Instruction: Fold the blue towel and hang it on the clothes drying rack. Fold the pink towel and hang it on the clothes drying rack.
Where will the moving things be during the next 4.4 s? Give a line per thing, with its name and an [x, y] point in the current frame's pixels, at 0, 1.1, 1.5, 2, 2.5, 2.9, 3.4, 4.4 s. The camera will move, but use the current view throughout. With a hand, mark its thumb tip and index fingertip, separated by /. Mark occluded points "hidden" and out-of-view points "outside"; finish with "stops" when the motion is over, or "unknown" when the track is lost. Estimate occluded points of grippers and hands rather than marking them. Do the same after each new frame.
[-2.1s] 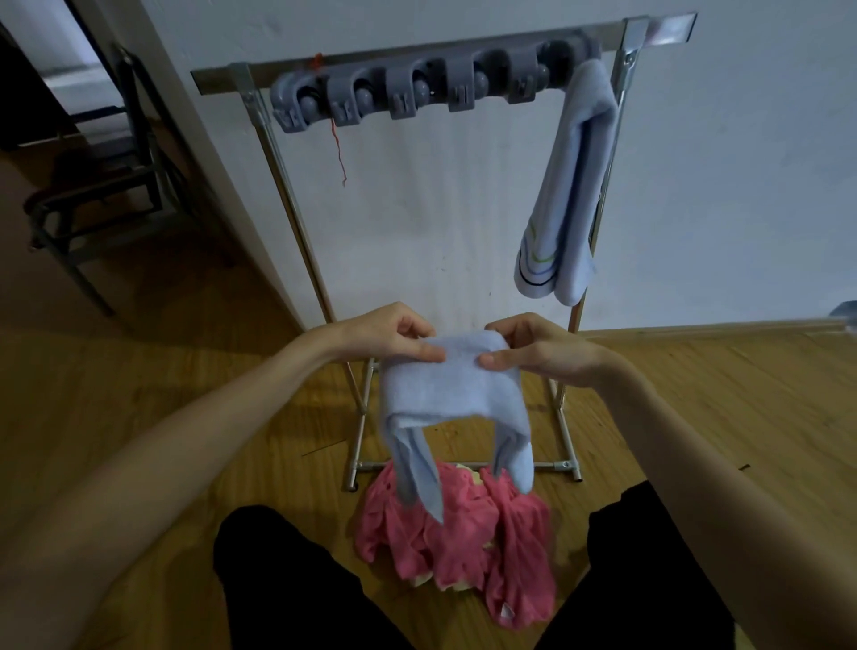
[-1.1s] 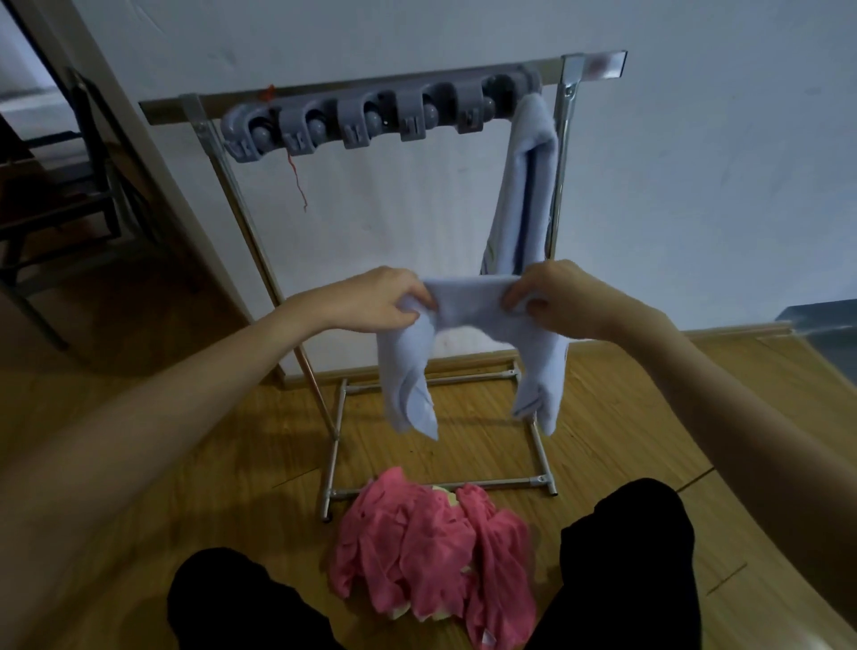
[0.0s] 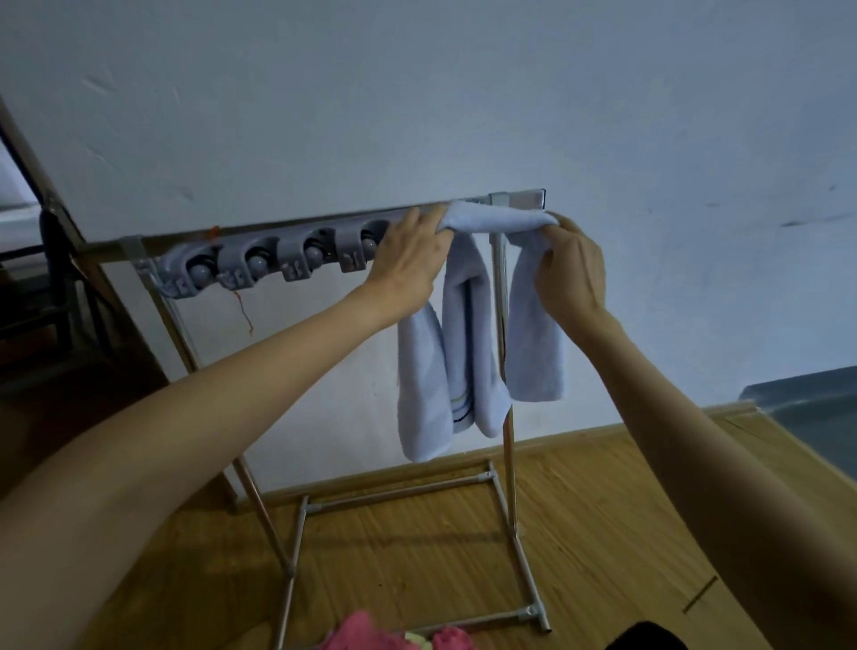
light blue towel: [485, 235] [451, 311] [449, 304] [450, 344] [422, 414] stops
pink towel: [368, 635] [368, 635] [368, 635] [368, 635] [368, 635] [368, 635] [288, 622] [297, 635]
left hand: [413, 265]/[439, 224] [424, 419]/[441, 390] [401, 410]/[400, 363] [445, 449]/[460, 402] [383, 566]/[403, 512] outside outside outside
right hand: [552, 252]/[528, 226] [499, 398]/[491, 388] [520, 409]/[522, 385] [492, 446]/[486, 410] [492, 551]/[480, 497] outside outside outside

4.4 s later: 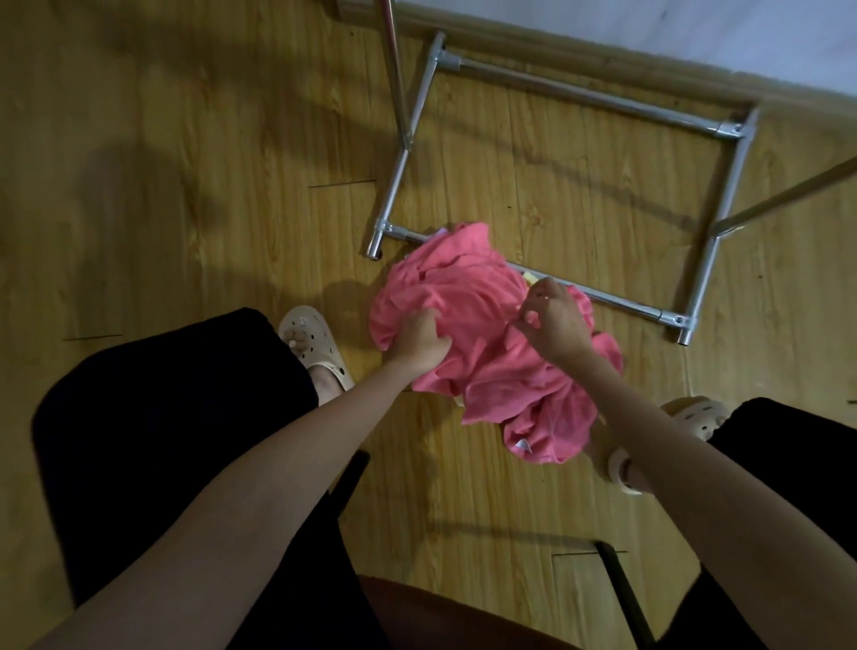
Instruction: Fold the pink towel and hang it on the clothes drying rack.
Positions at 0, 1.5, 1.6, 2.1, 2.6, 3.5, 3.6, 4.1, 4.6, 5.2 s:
pink towel: [482, 335] outside outside outside hidden hidden hidden hidden hidden hidden
left hand: [444, 340]/[440, 321] [681, 584]/outside [615, 586]/outside outside/[558, 644] unknown

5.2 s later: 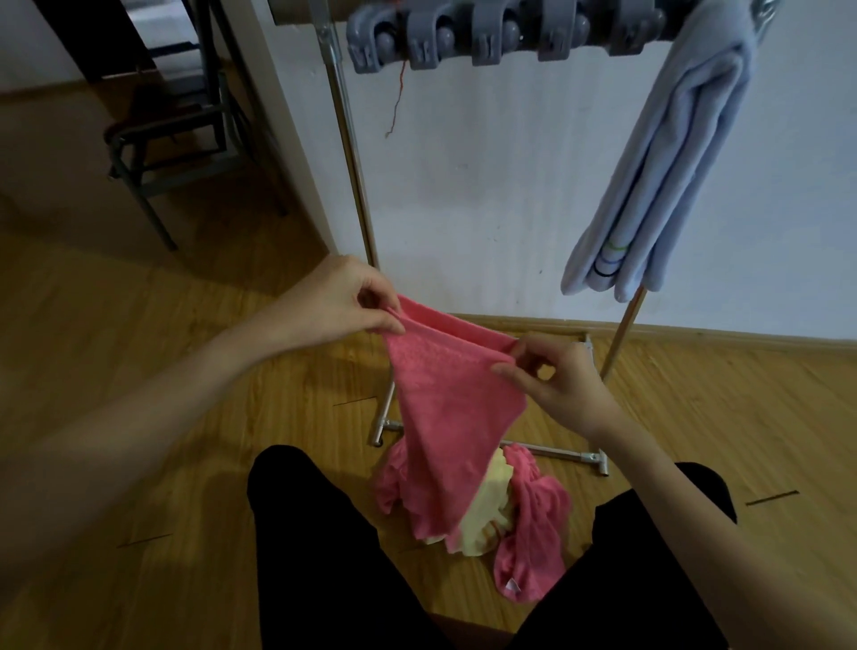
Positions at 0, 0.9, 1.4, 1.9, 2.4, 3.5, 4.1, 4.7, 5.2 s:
pink towel: [453, 409] [455, 403] [468, 398] [460, 393] [480, 382] [461, 386] [473, 392] [490, 372] [454, 370]
left hand: [406, 327]/[407, 316] [402, 303]/[389, 314] [422, 302]/[408, 308] [425, 332]/[455, 328] [444, 347]/[451, 348] [498, 285]/[483, 280] [502, 301]/[480, 273] [483, 272]/[474, 265] [455, 337]/[445, 287]
right hand: [492, 364]/[509, 374] [530, 335]/[551, 348] [540, 321]/[556, 310] [529, 267]/[531, 280] [507, 256]/[516, 265] [503, 279]/[491, 274] [504, 289]/[496, 279] [528, 276]/[516, 253] [486, 268]/[483, 269]

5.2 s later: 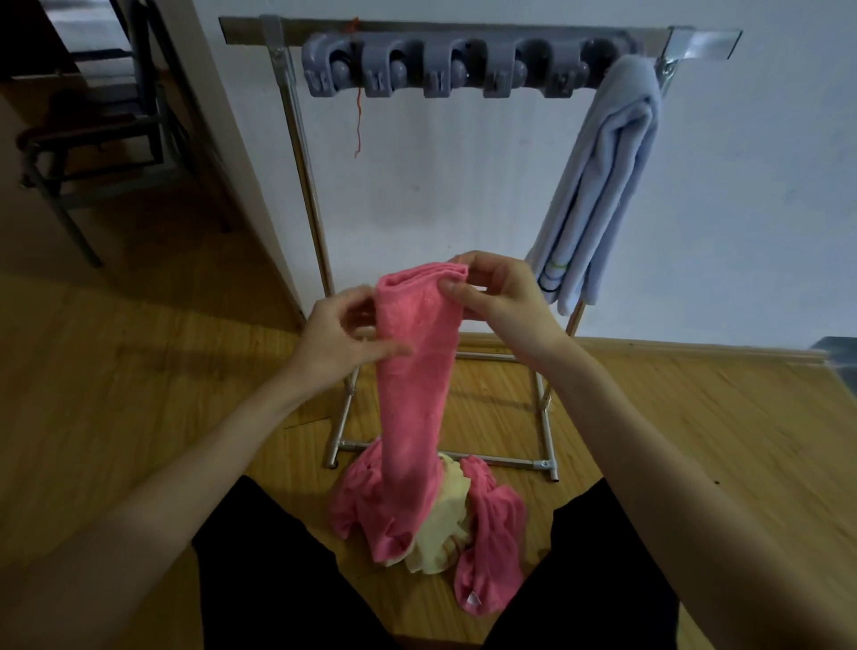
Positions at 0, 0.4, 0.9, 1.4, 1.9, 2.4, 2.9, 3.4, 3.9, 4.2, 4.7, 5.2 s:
pink towel: [415, 382] [422, 374] [439, 404] [414, 413] [447, 387] [452, 345] [486, 213] [529, 119] [539, 147] [531, 179] [535, 198] [542, 179]
left hand: [416, 350]/[405, 303] [431, 440]/[420, 421] [422, 373]/[421, 378] [457, 369]/[461, 378] [446, 354]/[456, 353] [407, 325]/[441, 329] [453, 189]/[440, 147] [490, 86]/outside [525, 89]/[573, 14] [516, 118]/[563, 64] [520, 158]/[553, 116] [520, 273]/[493, 246]
right hand: [443, 284]/[440, 285] [444, 265]/[440, 264] [550, 390]/[549, 386] [478, 417]/[472, 369] [492, 365]/[501, 373] [510, 332]/[492, 342] [539, 193]/[505, 176] [614, 94]/[604, 48] [575, 131]/[584, 71] [572, 173]/[576, 123] [558, 189]/[558, 168] [543, 235]/[563, 224]

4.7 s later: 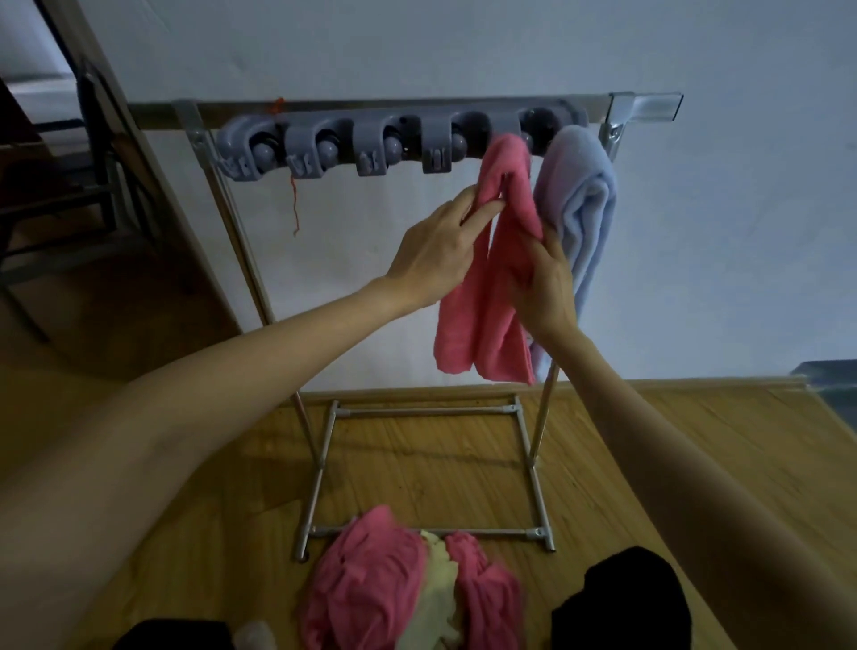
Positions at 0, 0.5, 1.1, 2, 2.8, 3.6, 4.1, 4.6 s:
pink towel: [493, 265] [486, 260] [428, 308] [481, 283] stops
pink towel with white tag: [372, 583] [372, 583] [372, 583] [372, 583] [358, 555] [340, 556] [333, 635] outside
left hand: [467, 238]/[497, 194] [484, 349]/[454, 318] [413, 334]/[399, 339] [401, 479]/[404, 464] [344, 600]/[334, 613] [341, 566]/[350, 565] [347, 491]/[352, 488] [333, 446]/[332, 451]
right hand: [513, 266]/[511, 243] [504, 310]/[524, 296] [462, 333]/[471, 321] [483, 461]/[486, 449] [400, 641]/[385, 604] [377, 611]/[376, 600] [434, 544]/[434, 560] [449, 564]/[473, 594]

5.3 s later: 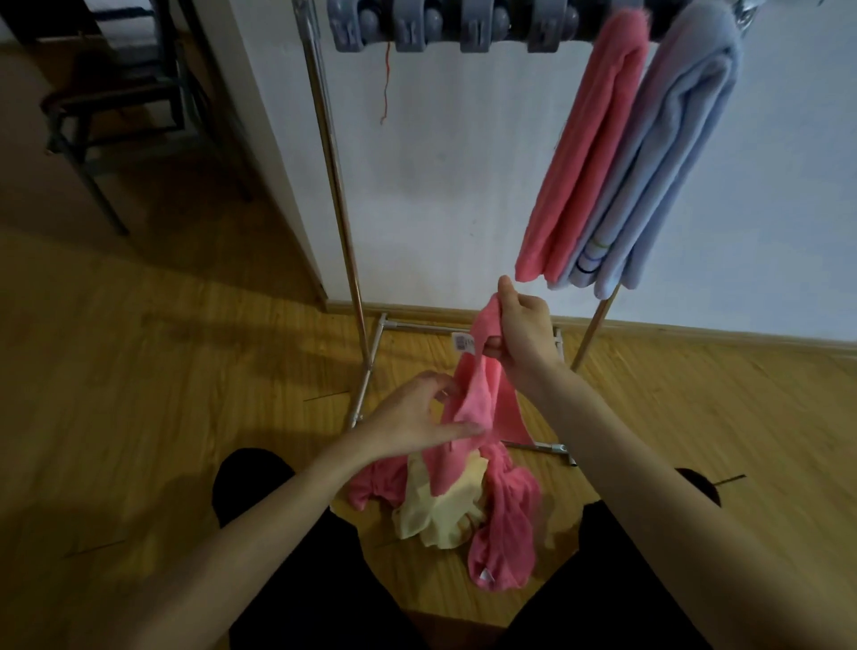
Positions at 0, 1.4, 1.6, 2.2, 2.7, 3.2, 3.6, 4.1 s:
pink towel with white tag: [475, 395] [443, 374] [443, 372] [446, 384] [449, 380] [469, 382] [470, 395] [484, 398]
left hand: [484, 428]/[467, 399] [400, 279]/[414, 283] [401, 271]/[415, 275] [418, 269]/[432, 273] [384, 271]/[395, 275] [396, 301]/[411, 287] [425, 325]/[491, 320] [436, 355]/[483, 351]
right hand: [504, 277]/[492, 314] [514, 341]/[504, 329] [511, 358]/[501, 349] [450, 400]/[462, 388] [509, 335]/[516, 338] [541, 293]/[554, 274] [535, 258]/[529, 244] [517, 267]/[509, 256]

